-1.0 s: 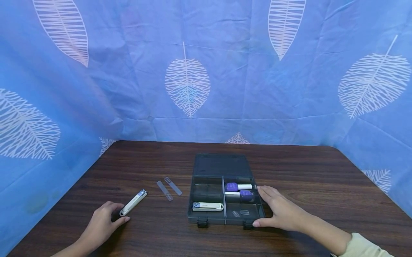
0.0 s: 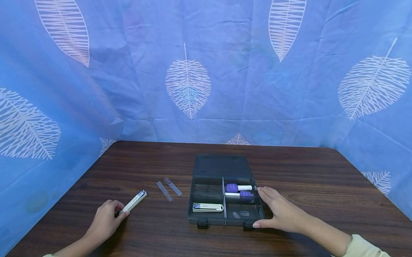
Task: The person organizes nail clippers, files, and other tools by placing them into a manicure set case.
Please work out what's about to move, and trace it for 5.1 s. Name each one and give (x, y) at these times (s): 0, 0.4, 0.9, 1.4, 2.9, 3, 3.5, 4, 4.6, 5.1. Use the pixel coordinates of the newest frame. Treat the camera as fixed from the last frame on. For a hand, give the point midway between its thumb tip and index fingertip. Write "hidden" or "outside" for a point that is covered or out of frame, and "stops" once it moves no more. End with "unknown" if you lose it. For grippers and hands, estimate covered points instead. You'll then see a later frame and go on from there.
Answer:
cream and silver nail clipper: (134, 203) (134, 202) (135, 201) (138, 200) (173, 200) (176, 200) (191, 200) (205, 205) (208, 210) (208, 213)
left hand: (130, 212) (129, 210) (129, 205) (133, 203) (169, 202) (171, 202) (186, 201) (200, 205) (206, 211) (200, 210)

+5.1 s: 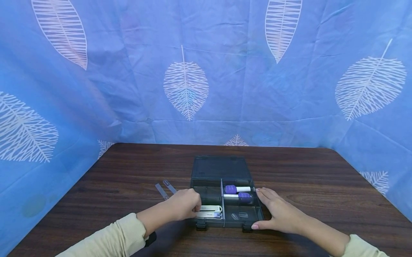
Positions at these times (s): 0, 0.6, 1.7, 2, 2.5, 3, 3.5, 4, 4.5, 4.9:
translucent glass nail file: (163, 193) (163, 193) (163, 193) (163, 193) (164, 194) (166, 196) (166, 197) (167, 198) (170, 193) (174, 188)
left hand: (198, 212) (203, 206) (170, 185) (167, 187) (165, 189) (163, 193) (162, 195) (163, 197) (164, 193) (168, 189)

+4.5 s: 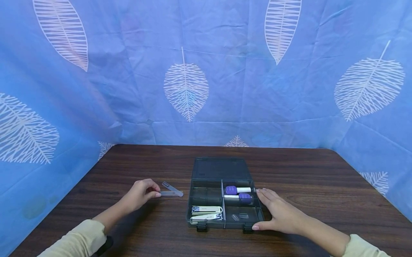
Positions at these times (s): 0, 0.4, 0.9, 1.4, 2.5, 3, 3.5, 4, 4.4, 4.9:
translucent glass nail file: (171, 193) (175, 189) (185, 186) (201, 184) (209, 189) stops
left hand: (165, 194) (168, 190) (179, 187) (194, 186) (203, 192) (204, 188) (192, 178) (177, 180) (173, 184) (169, 188)

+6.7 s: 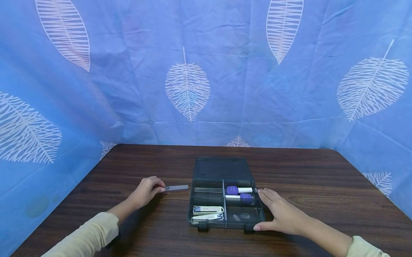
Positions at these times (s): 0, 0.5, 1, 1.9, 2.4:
translucent glass nail file: (176, 188) (176, 184) (185, 183) (204, 186) (210, 192)
left hand: (169, 189) (170, 185) (178, 185) (198, 187) (206, 191)

